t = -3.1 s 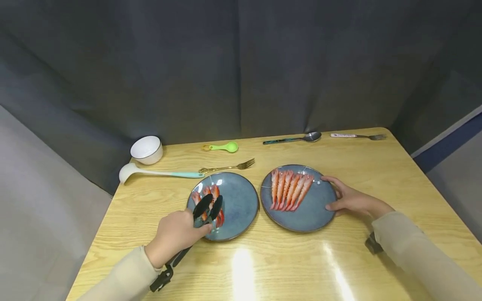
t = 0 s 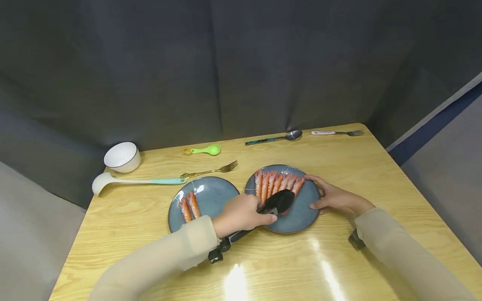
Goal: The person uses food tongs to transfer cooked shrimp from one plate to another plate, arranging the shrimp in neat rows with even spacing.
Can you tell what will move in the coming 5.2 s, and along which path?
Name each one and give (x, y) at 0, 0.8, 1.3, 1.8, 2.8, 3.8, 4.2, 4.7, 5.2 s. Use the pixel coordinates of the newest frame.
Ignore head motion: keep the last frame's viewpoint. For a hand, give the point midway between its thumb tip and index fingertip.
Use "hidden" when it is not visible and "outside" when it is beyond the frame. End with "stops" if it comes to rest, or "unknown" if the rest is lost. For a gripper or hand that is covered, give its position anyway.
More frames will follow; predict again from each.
black and steel food tongs: (252, 223) (266, 225) (222, 224) (171, 246) (169, 254) (175, 254) (174, 248) (190, 238) (247, 232)
cooked shrimp: (194, 207) (194, 207) (194, 207) (194, 207) (198, 213) (201, 211) (203, 210) (223, 197) (284, 195)
left hand: (271, 216) (280, 221) (241, 217) (192, 235) (192, 242) (197, 243) (195, 238) (210, 230) (265, 226)

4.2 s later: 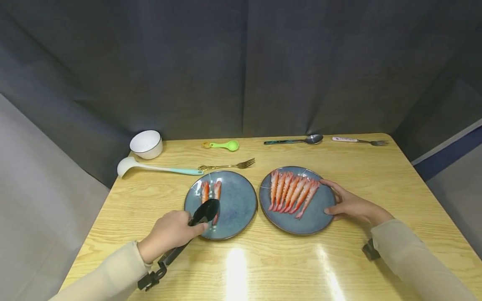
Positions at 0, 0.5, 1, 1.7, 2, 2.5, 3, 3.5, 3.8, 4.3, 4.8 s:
black and steel food tongs: (188, 234) (203, 226) (258, 228) (280, 229) (280, 231) (279, 233) (237, 230) (196, 232) (183, 234) (175, 232) (182, 229)
cooked shrimp: (218, 201) (238, 191) (299, 195) (315, 200) (313, 200) stops
cooked shrimp: (206, 196) (206, 196) (206, 196) (206, 196) (206, 196) (206, 196) (206, 196) (206, 196) (206, 196) (207, 201) (216, 197)
left hand: (207, 227) (223, 221) (277, 224) (295, 227) (295, 228) (295, 229) (257, 226) (217, 226) (203, 225) (192, 227) (202, 223)

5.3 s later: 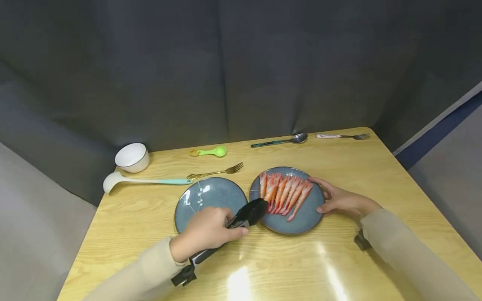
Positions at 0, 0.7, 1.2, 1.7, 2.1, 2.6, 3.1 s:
black and steel food tongs: (228, 231) (276, 232) (275, 236) (274, 236) (252, 229) (141, 236) (119, 248)
cooked shrimp: (269, 196) (308, 202) (305, 202) stops
left hand: (247, 226) (292, 230) (291, 229) (289, 228) (267, 225) (160, 225) (140, 242)

